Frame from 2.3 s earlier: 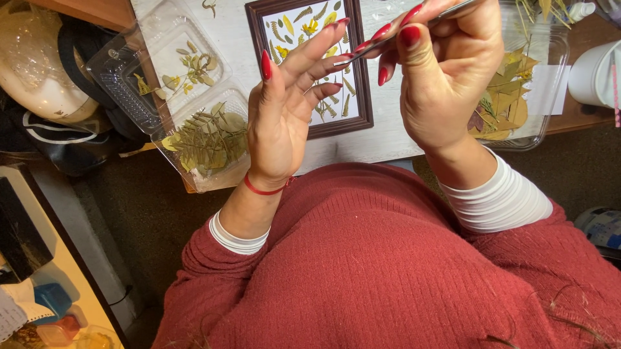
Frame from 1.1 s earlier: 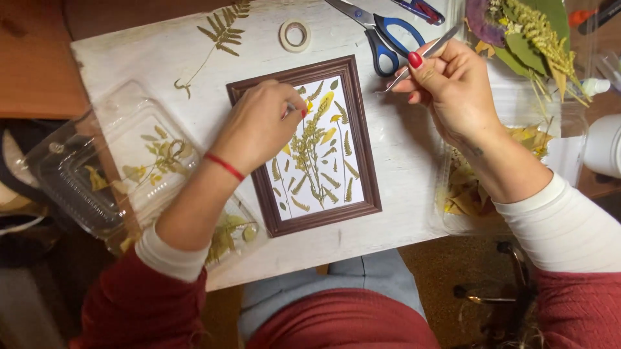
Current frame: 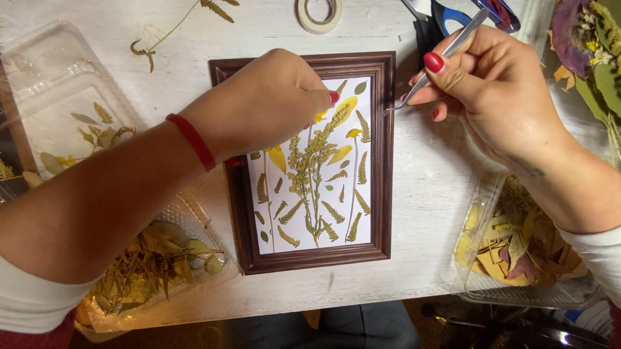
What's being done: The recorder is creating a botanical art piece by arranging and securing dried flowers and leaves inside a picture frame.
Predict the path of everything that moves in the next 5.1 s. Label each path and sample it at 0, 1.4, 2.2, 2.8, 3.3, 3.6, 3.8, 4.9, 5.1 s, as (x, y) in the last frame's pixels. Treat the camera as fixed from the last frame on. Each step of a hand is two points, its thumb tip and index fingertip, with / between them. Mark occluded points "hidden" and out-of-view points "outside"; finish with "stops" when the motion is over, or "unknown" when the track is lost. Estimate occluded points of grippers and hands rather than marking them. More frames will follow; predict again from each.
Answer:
curved metal tweezers: (441, 58) (432, 59) (408, 83) (396, 85) (394, 84) (394, 87) (393, 93) (379, 116) (381, 113)
dried yellow-green flower sprig: (312, 163) (309, 174) (321, 171) (322, 169) (321, 170) (320, 172) (320, 172) (314, 182) (315, 182)
left hand: (325, 101)/(284, 124) (325, 124)/(317, 128) (333, 126)/(327, 128) (330, 126)/(328, 129) (330, 125)/(326, 126) (329, 123)/(327, 126) (326, 120)/(327, 124) (324, 123)/(320, 127) (323, 128)/(320, 127)
right hand: (439, 60)/(429, 61) (426, 62)/(420, 64) (396, 87)/(397, 89) (383, 86)/(387, 88) (379, 88)/(385, 88) (379, 93)/(385, 92) (377, 99)/(386, 101) (363, 117)/(373, 111) (367, 116)/(376, 113)

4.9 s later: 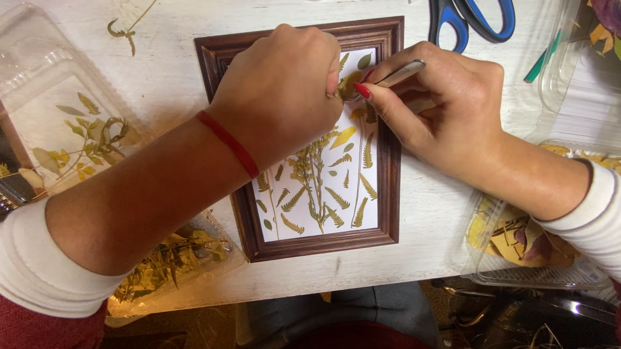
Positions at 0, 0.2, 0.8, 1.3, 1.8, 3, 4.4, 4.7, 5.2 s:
curved metal tweezers: (388, 80) (391, 75) (422, 38) (416, 37) (396, 55) (389, 61) (380, 162) stops
dried yellow-green flower sprig: (312, 157) (313, 157) (313, 155) (324, 137) (321, 145) (330, 125) (331, 153) stops
left hand: (323, 88)/(318, 94) (323, 95)/(318, 94) (334, 102)/(324, 90) (325, 171)/(303, 139) (359, 169)/(321, 119) (382, 176)/(330, 109) (354, 284)/(339, 247) (355, 283)/(342, 247) (357, 282)/(338, 243)
right hand: (368, 81)/(381, 73) (374, 80)/(384, 76) (414, 36)/(422, 39) (377, 70)/(375, 72) (365, 83)/(365, 64) (361, 88)/(379, 61) (380, 164)/(391, 137) (382, 168)/(398, 140) (384, 165)/(393, 136)

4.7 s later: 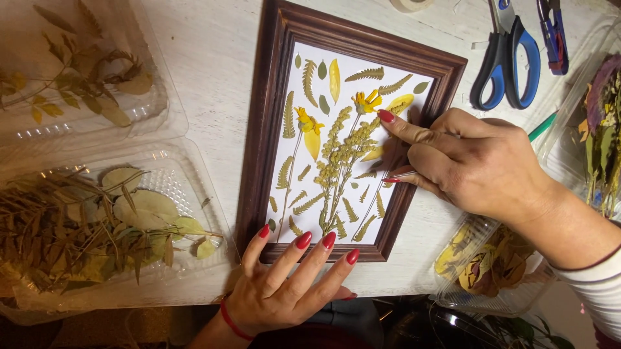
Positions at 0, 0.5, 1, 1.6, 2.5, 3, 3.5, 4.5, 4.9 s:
curved metal tweezers: (402, 174) (404, 176) (420, 171) (423, 177) (423, 181) (423, 183) (423, 180) (437, 188) (423, 191)
left hand: (353, 293)/(351, 254) (353, 291)/(345, 250) (353, 290)/(344, 249) (391, 287)/(371, 212) (427, 256)/(397, 150) (429, 253)/(397, 148) (427, 250)/(397, 148) (421, 254)/(388, 155) (421, 252)/(388, 154)
right hand: (400, 182)/(423, 159) (403, 180)/(420, 154) (410, 179)/(438, 162) (413, 174)/(455, 167) (415, 186)/(450, 171) (415, 182)/(450, 172) (415, 181)/(445, 167) (418, 186)/(453, 173) (409, 181)/(454, 179)

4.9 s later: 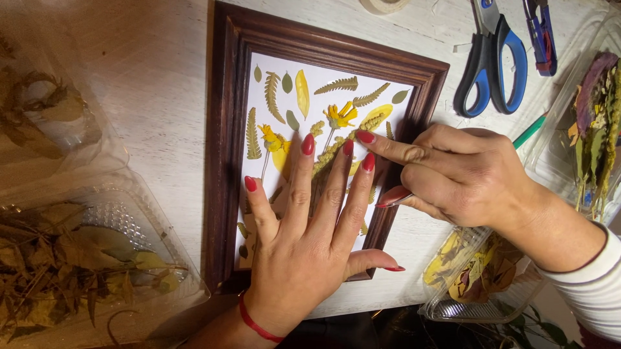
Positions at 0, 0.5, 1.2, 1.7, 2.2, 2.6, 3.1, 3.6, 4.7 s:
curved metal tweezers: (404, 199) (390, 198) (397, 202) (404, 197) (413, 198) (426, 200) (543, 168) (488, 100) (500, 98)
left hand: (403, 264)/(364, 162) (403, 264)/(362, 160) (404, 265)/(362, 161) (402, 264)/(360, 165) (402, 264)/(363, 164) (400, 272)/(362, 173) (405, 282)/(364, 181) (402, 276)/(355, 182) (407, 274)/(360, 182)
right hand: (389, 188)/(434, 186) (385, 193)/(407, 175) (388, 198)/(415, 182) (392, 196)/(426, 181) (397, 193)/(427, 181) (405, 196)/(454, 187) (552, 137)/(503, 157) (497, 99)/(482, 79) (502, 90)/(501, 96)

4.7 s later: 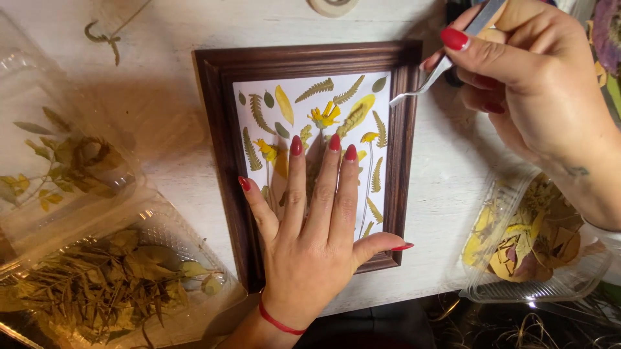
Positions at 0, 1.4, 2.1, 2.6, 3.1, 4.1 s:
curved metal tweezers: (456, 48) (427, 86) (417, 87) (411, 89) (392, 88) (383, 86)
dried yellow-green flower sprig: (315, 163) (314, 153) (325, 144) (303, 138) (311, 153) (310, 156)
left hand: (406, 239)/(343, 158) (333, 167)/(314, 160) (315, 148)/(307, 153) (314, 152)/(311, 147) (324, 151)/(323, 165) (320, 159)/(319, 164)
right hand: (456, 40)/(456, 46) (423, 85)/(422, 84) (407, 94)/(406, 94) (398, 96)/(400, 94) (379, 94)/(388, 82) (369, 93)/(382, 86)

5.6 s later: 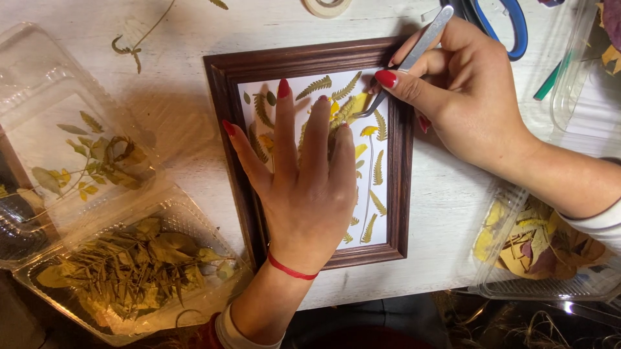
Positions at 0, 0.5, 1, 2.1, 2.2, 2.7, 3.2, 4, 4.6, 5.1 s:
curved metal tweezers: (408, 64) (405, 64) (402, 65) (441, 64) (445, 88) (441, 114) (442, 102) (407, 63) (400, 66) (396, 70)
dried yellow-green flower sprig: (332, 132) (333, 135) (335, 134) (338, 131) (338, 131) (338, 131) (338, 131) (331, 151) (322, 154) (322, 156)
left hand: (344, 137)/(336, 144) (340, 140)/(336, 143) (346, 138)/(340, 141) (344, 141)/(340, 142) (342, 143)/(340, 145) (343, 148)/(343, 144) (337, 148)/(338, 148) (338, 173)/(324, 149) (376, 183)/(336, 131) (384, 194)/(338, 126)
right hand: (393, 78)/(404, 67) (392, 78)/(405, 66) (388, 80)/(399, 65) (420, 85)/(432, 78) (434, 91)/(424, 96) (425, 101)/(409, 117) (429, 97)/(409, 115) (379, 103)/(417, 92) (378, 106)/(418, 91) (374, 109)/(413, 96)

